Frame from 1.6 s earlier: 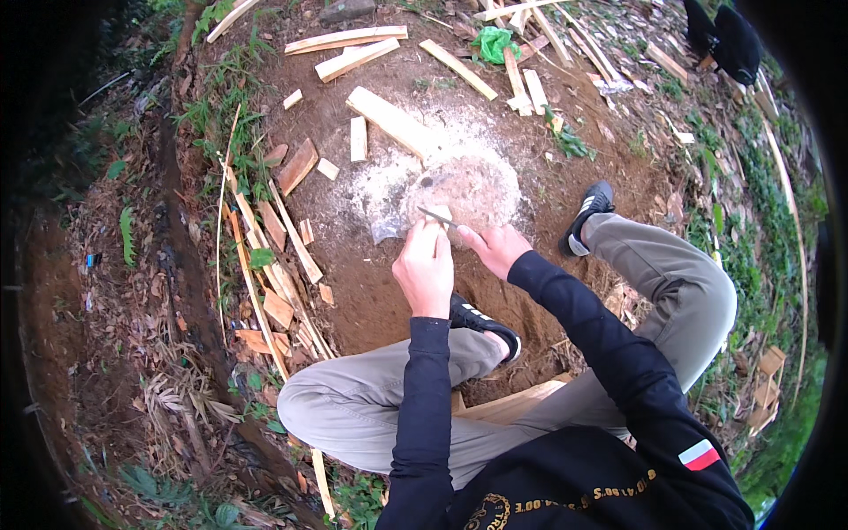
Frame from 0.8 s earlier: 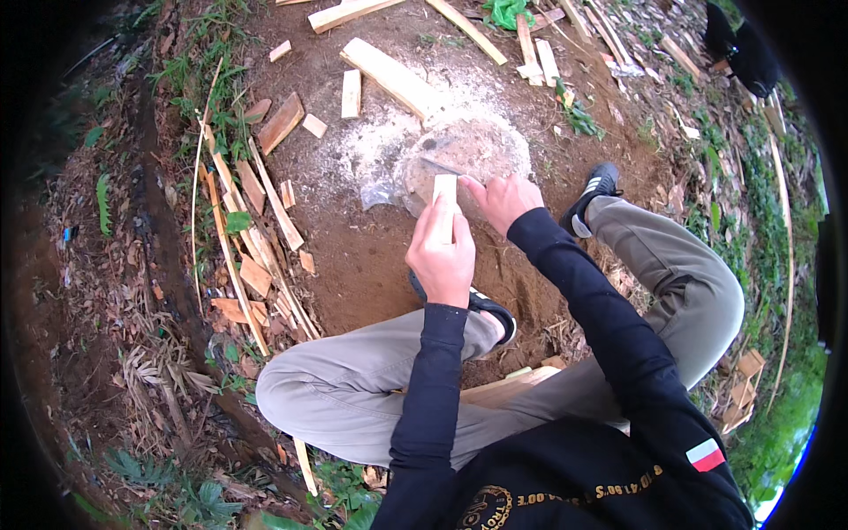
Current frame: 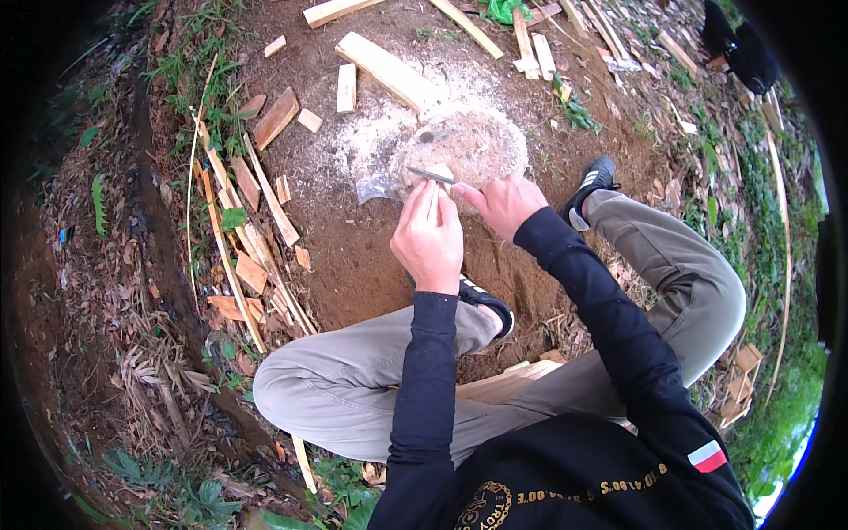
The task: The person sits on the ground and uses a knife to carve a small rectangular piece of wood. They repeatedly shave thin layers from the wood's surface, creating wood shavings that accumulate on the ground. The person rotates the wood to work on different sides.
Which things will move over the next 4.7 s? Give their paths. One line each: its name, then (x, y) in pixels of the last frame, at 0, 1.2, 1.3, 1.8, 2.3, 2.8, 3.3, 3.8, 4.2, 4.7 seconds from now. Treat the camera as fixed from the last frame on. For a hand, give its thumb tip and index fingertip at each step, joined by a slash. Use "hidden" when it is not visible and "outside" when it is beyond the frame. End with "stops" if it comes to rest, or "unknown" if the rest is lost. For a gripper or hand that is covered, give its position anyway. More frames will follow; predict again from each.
long dark-bladed knife: (445, 180) (453, 180) (453, 180) (468, 160) (453, 182) (468, 167) (447, 182) (432, 176) (430, 166) (468, 109)
right hand: (464, 196)/(487, 201) (475, 200)/(489, 198) (466, 197)/(501, 207) (475, 181)/(500, 200) (467, 198)/(498, 208) (477, 178)/(498, 202) (473, 198)/(484, 197) (442, 191)/(478, 214) (439, 179)/(471, 202) (474, 136)/(497, 151)

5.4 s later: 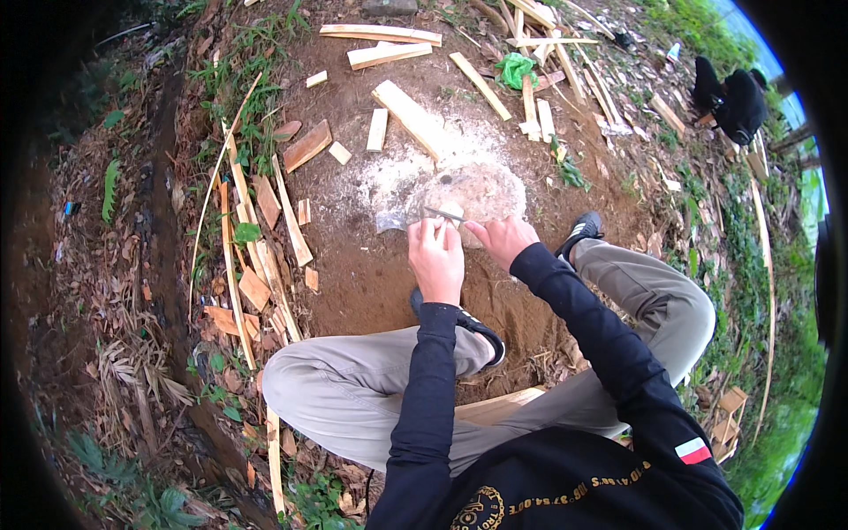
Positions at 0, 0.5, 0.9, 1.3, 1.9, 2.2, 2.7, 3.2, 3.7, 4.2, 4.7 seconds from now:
small rectangular wood block: (447, 217) (443, 218) (446, 212) (437, 212) (428, 217) (444, 214) (431, 217) (439, 216) (446, 222) (450, 202) (472, 205)
long dark-bladed knife: (457, 219) (447, 214) (440, 204) (455, 196) (454, 210) (456, 197) (462, 215) (450, 210) (485, 209) (547, 115) (567, 107)
left hand: (448, 226)/(439, 225) (448, 226)/(441, 226) (448, 223)/(441, 221) (441, 216)/(434, 218) (436, 215)/(434, 215) (446, 221)/(441, 219) (436, 218)/(430, 219) (445, 221)/(439, 219) (448, 228)/(437, 225) (462, 212)/(434, 187) (488, 232)/(449, 203)
right hand: (472, 231)/(488, 235) (460, 225)/(481, 229) (447, 217)/(468, 232) (482, 221)/(466, 202) (472, 218)/(489, 218) (458, 210)/(486, 222) (477, 228)/(479, 221) (460, 216)/(488, 232) (501, 220)/(517, 231) (515, 164)/(544, 178) (516, 183)/(563, 186)

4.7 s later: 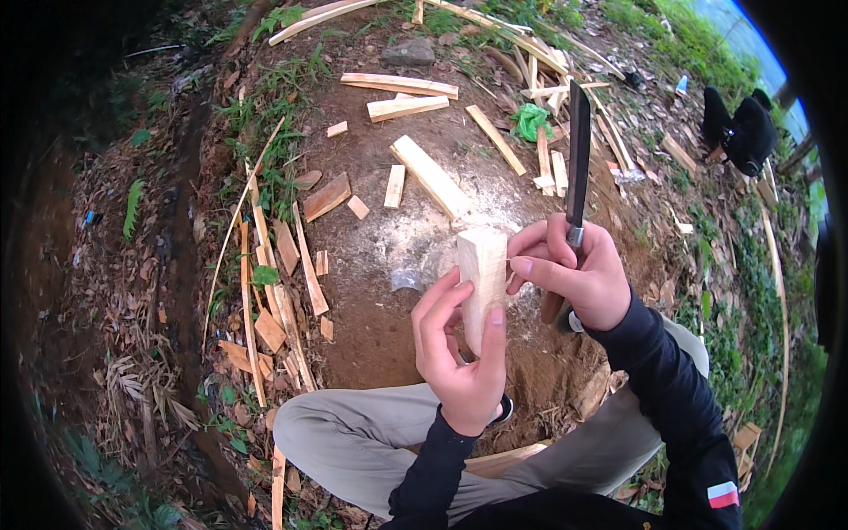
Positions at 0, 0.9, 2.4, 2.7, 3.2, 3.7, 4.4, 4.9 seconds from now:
small rectangular wood block: (482, 285) (503, 296) (473, 284) (458, 276) (462, 271) (464, 272) (465, 267) (455, 261)
long dark-bladed knife: (578, 185) (585, 191) (589, 184) (514, 248) (485, 273) (478, 267) (469, 253) (464, 251)
left hand: (497, 310)/(460, 282) (507, 311)/(480, 281) (464, 290)/(444, 267) (460, 281)/(446, 271) (468, 286)/(457, 281) (473, 288)/(464, 300) (476, 277)/(474, 285) (470, 274)/(463, 260)
right hand: (524, 265)/(570, 267) (532, 261)/(579, 273) (525, 278)/(567, 259) (511, 265)/(527, 282) (497, 283)/(515, 297) (491, 284)/(507, 292) (477, 268)/(484, 268) (470, 264)/(481, 268)

